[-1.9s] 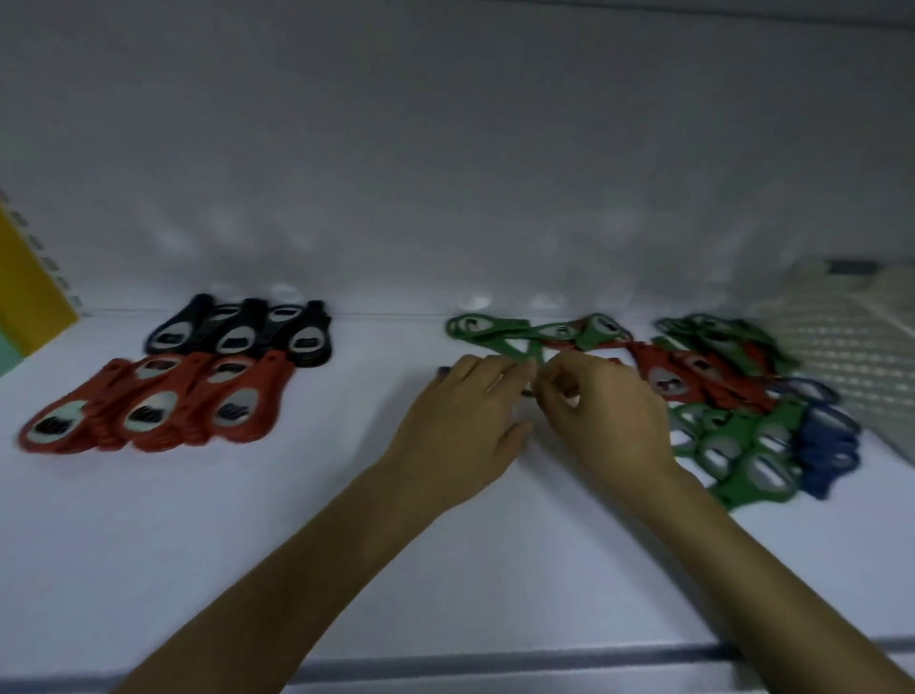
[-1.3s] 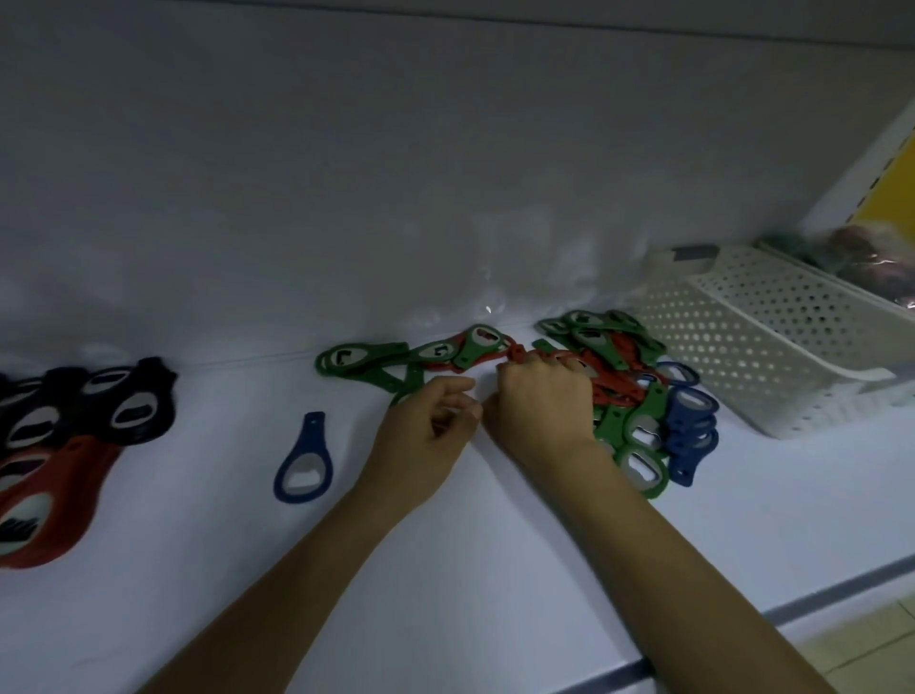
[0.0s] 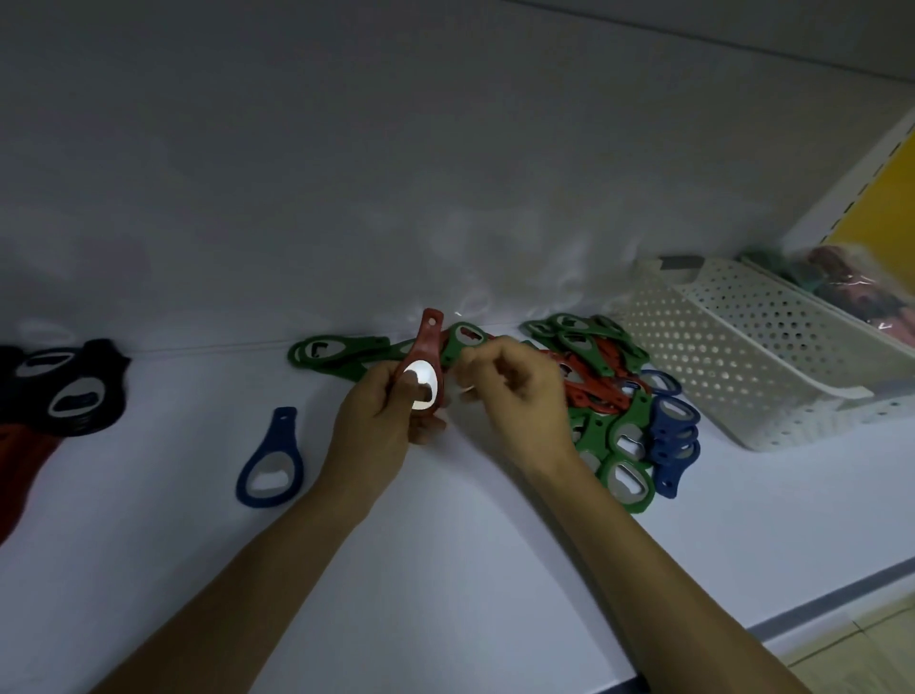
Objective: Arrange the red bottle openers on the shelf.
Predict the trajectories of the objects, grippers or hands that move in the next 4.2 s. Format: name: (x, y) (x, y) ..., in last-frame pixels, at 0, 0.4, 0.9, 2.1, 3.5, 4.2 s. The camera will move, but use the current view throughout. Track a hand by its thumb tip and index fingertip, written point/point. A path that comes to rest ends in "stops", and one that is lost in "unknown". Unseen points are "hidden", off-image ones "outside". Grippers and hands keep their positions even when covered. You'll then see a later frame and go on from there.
left hand: (413, 368)/(431, 371) (415, 372)/(426, 360) (426, 365)/(421, 353) (424, 365)/(416, 344) (427, 379)/(409, 349) (436, 384)/(406, 345)
right hand: (467, 359)/(453, 369) (517, 357)/(511, 362) (457, 380)/(425, 369) (480, 370)/(476, 359) (475, 385)/(464, 371) (367, 559)/(423, 494)

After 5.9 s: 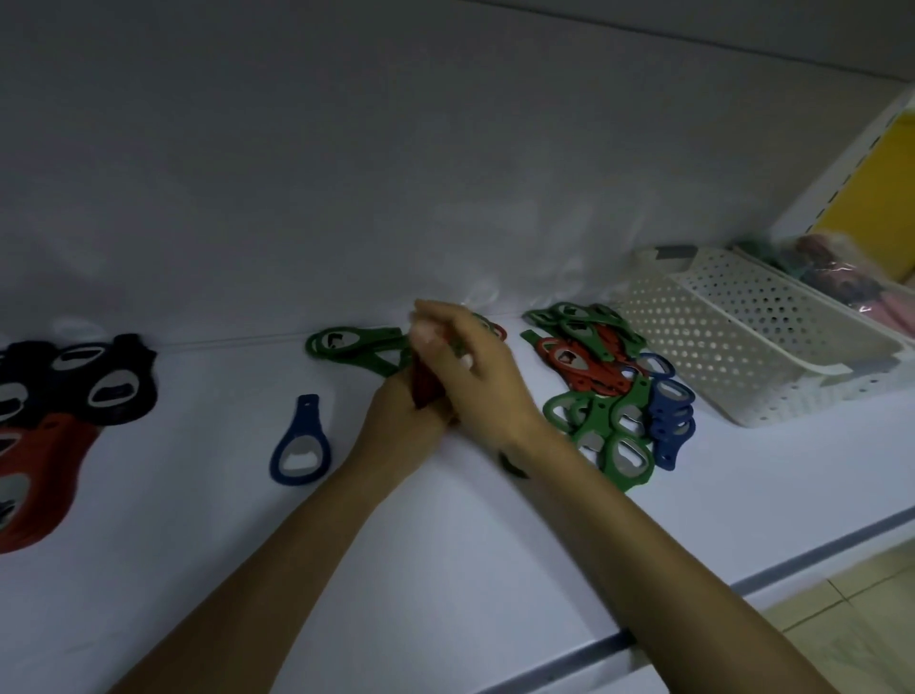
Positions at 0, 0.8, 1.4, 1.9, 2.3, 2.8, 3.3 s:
stack of red bottle openers: (427, 378) (418, 381) (418, 381) (420, 391) (424, 391) (426, 341) (163, 408)
left hand: (460, 390)/(467, 375) (415, 334)/(469, 347) (438, 359)/(455, 361) (428, 356)/(456, 367) (411, 338)/(466, 354) (451, 388)/(451, 347) (98, 392)/(185, 362)
right hand: (416, 328)/(411, 306) (437, 371)/(426, 363) (554, 359)/(541, 345) (493, 368)/(503, 358) (471, 373)/(441, 367) (387, 332)/(379, 321) (78, 376)/(78, 365)

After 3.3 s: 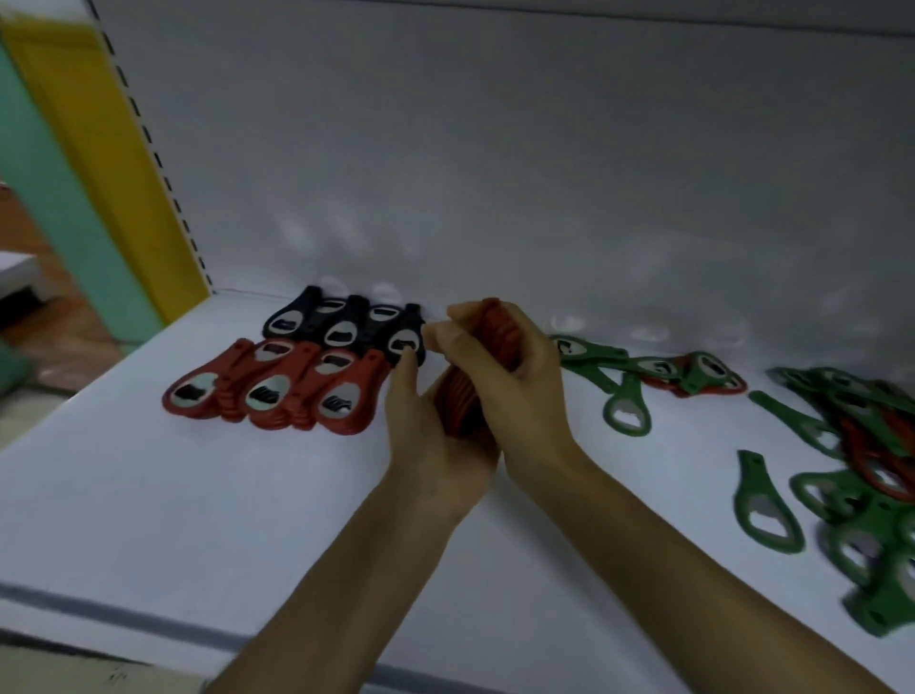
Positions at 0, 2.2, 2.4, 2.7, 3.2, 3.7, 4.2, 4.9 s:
stack of red bottle openers: (475, 368) (385, 395) (385, 395) (385, 397) (388, 394) (393, 388) (396, 391) (401, 394)
right hand: (440, 330)/(447, 322) (393, 417)/(412, 384) (418, 416)/(408, 416) (422, 403)/(402, 406) (407, 390)/(413, 361) (415, 394)/(425, 392) (514, 379)/(513, 345) (757, 399)/(743, 407)

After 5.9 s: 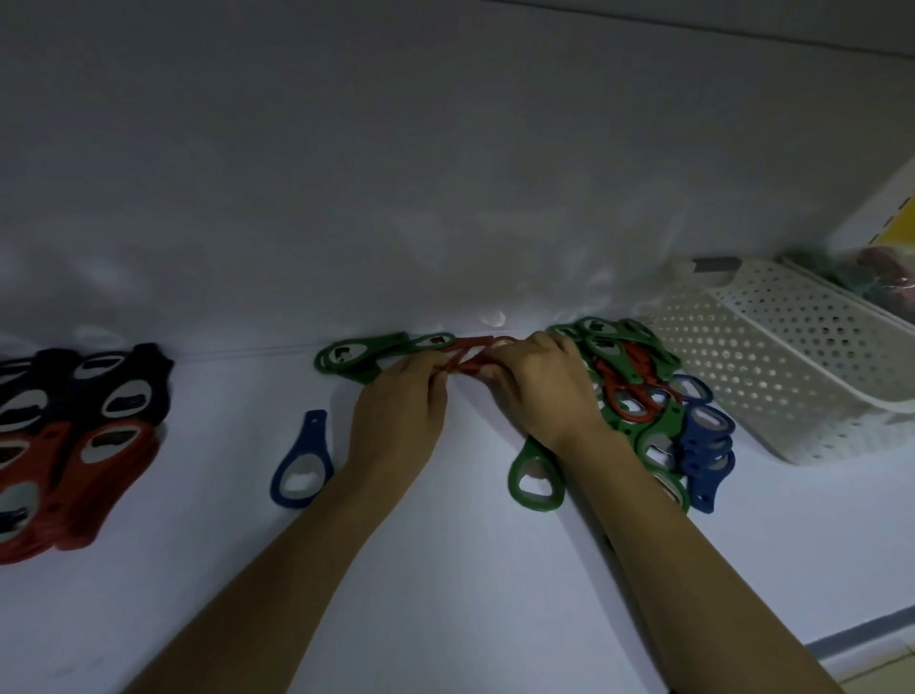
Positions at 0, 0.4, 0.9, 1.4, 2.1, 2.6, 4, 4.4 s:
stack of red bottle openers: (473, 353) (467, 348) (460, 347) (421, 344) (448, 354) (423, 346) (468, 375) (469, 377)
left hand: (442, 367)/(442, 363) (431, 357)/(417, 349) (471, 365)/(448, 364) (443, 359)/(432, 329) (470, 353)/(462, 338) (428, 345)/(434, 329) (492, 378)/(493, 350) (486, 377)/(491, 352)
right hand: (480, 362)/(486, 357) (514, 339)/(501, 336) (485, 332)/(476, 327) (475, 369)/(502, 373) (521, 317)/(504, 322) (478, 364)/(466, 361) (590, 381)/(619, 374) (602, 338)/(602, 328)

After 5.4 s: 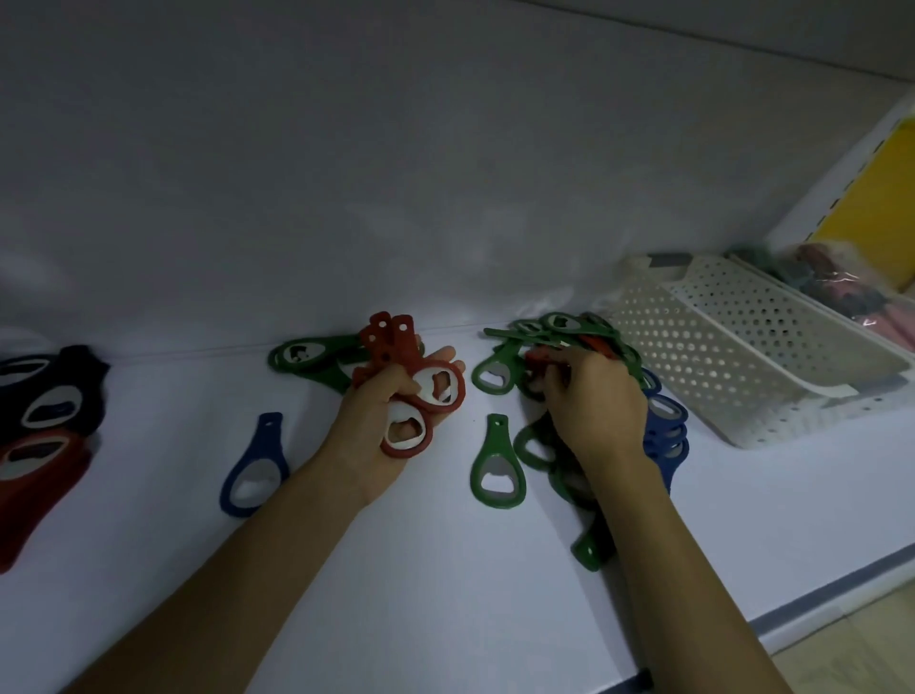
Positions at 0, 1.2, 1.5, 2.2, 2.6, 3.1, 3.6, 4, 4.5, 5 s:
stack of red bottle openers: (409, 381) (411, 389) (411, 396) (413, 396) (441, 381) (393, 421) (376, 436) (380, 446) (403, 444) (96, 501)
left hand: (424, 382)/(433, 344) (413, 351)/(438, 344) (441, 381)/(450, 362) (404, 334)/(449, 350) (485, 411)/(463, 361) (418, 468)/(403, 394) (414, 498)/(387, 423) (405, 492)/(392, 437) (406, 483)/(386, 420) (98, 510)/(81, 444)
right hand: (559, 361)/(552, 360) (466, 315)/(461, 304) (517, 309)/(519, 326) (493, 321)/(497, 292) (478, 297)/(458, 314) (333, 417)/(379, 326) (317, 446)/(336, 406) (330, 427)/(318, 428) (352, 413)/(340, 431) (47, 438)/(42, 471)

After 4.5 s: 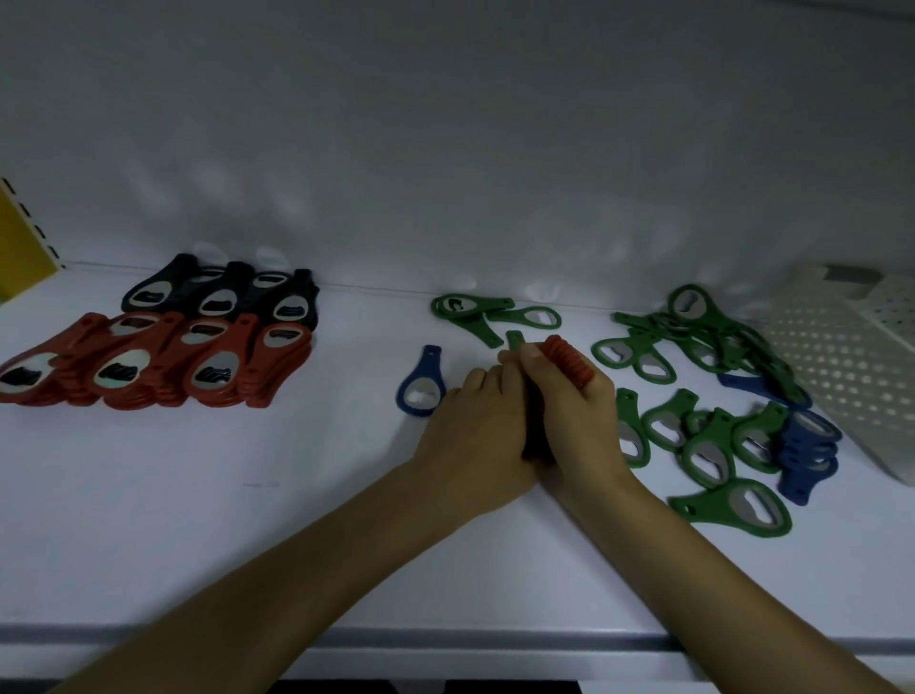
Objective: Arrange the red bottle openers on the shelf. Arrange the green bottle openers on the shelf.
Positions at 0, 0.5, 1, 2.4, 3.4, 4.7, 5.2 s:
stack of red bottle openers: (550, 386) (340, 367) (300, 361) (301, 358) (306, 358) (302, 364) (302, 364)
blue bottle opener: (422, 384) (422, 384) (422, 384) (422, 384) (422, 384) (488, 375) (479, 377)
left hand: (545, 422)/(533, 367) (346, 372)/(334, 328) (308, 361)/(297, 353) (289, 398)/(275, 362) (299, 391)/(299, 351) (509, 375)/(514, 342) (470, 342)/(487, 346)
right hand: (517, 349)/(506, 361) (331, 313)/(317, 337) (310, 332)/(313, 344) (347, 360)/(340, 370) (337, 345)/(332, 336) (529, 363)/(533, 354) (519, 364)/(539, 383)

